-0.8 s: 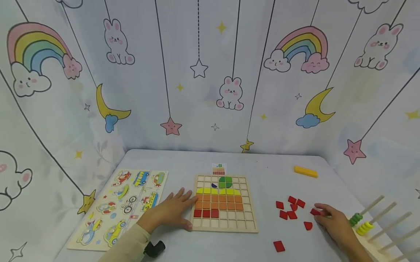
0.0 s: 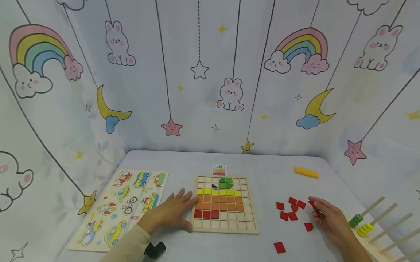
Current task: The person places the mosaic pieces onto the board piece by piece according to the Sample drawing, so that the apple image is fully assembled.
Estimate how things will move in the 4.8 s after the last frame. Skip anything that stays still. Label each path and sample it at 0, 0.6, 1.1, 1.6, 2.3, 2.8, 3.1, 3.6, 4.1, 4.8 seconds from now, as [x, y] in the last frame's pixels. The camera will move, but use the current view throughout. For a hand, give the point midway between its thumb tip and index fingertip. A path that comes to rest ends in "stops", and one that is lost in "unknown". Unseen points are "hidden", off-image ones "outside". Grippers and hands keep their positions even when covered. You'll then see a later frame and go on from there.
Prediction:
red square mosaic tile: [312, 204] [240, 203] [225, 214] stops
red square mosaic tile: [301, 205] [301, 205] [301, 205] [301, 205] [301, 205] [301, 205] [301, 205] [301, 205] [308, 198] [298, 190]
right hand: [313, 200] [241, 203] [224, 218] [220, 219] [222, 219] [308, 192] [306, 202] [304, 207] [308, 196] [302, 189]

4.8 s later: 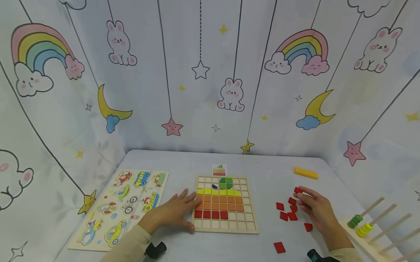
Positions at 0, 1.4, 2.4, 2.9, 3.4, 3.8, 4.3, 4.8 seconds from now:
red square mosaic tile: [298, 191] [241, 203] [233, 215] stops
red square mosaic tile: [292, 202] [292, 202] [292, 202] [292, 202] [294, 198] [288, 190] [251, 206] [241, 215]
right hand: [302, 189] [242, 203] [231, 217] [296, 194] [295, 195] [288, 187] [251, 204] [240, 217]

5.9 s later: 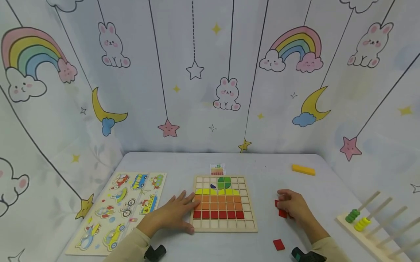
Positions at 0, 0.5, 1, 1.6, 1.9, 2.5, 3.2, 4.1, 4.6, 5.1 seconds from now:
red square mosaic tile: [278, 204] [278, 199] [253, 189] [278, 197] stops
red quarter-circle mosaic tile: [291, 207] [291, 207] [291, 207] [291, 207] [291, 207] [295, 207] [252, 184] [198, 220] [197, 222] [197, 223]
right hand: [279, 199] [276, 196] [254, 189] [286, 195] [294, 206] [293, 206] [255, 183] [199, 222] [197, 226] [212, 214]

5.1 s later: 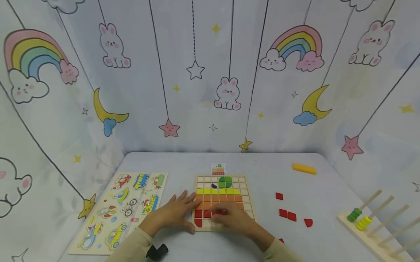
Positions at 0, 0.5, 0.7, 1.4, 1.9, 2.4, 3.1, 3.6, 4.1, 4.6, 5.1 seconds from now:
red square mosaic tile: [280, 196] [280, 196] [280, 196] [281, 193] [275, 181] [247, 187] [208, 219] [208, 222] stops
right hand: [213, 214] [285, 182] [284, 189] [280, 189] [277, 180] [247, 189] [208, 224] [210, 226] [230, 212] [300, 205] [291, 217]

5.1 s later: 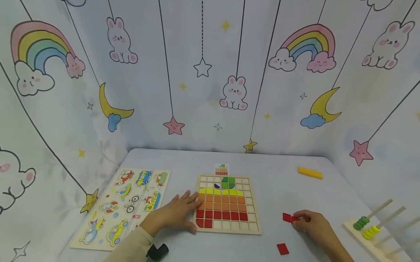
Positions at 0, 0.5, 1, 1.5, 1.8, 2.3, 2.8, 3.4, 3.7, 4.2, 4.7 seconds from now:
red square mosaic tile: [295, 220] [299, 217] [297, 196] [275, 189] [256, 193] [216, 223] stops
right hand: [295, 221] [297, 217] [297, 195] [276, 188] [256, 194] [217, 225] [216, 226] [215, 225] [217, 228] [278, 206] [287, 216]

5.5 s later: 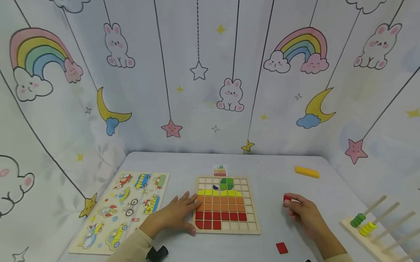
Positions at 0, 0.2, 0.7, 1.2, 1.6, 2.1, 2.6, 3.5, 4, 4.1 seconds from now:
red square mosaic tile: [287, 198] [284, 195] [249, 199] [226, 224] stops
red square mosaic tile: [282, 248] [282, 248] [282, 248] [282, 248] [282, 248] [282, 248] [283, 248] [271, 198] [237, 217] [235, 222]
right hand: [286, 199] [284, 195] [249, 202] [225, 229] [228, 228] [280, 224] [276, 246] [271, 198] [237, 219] [235, 225]

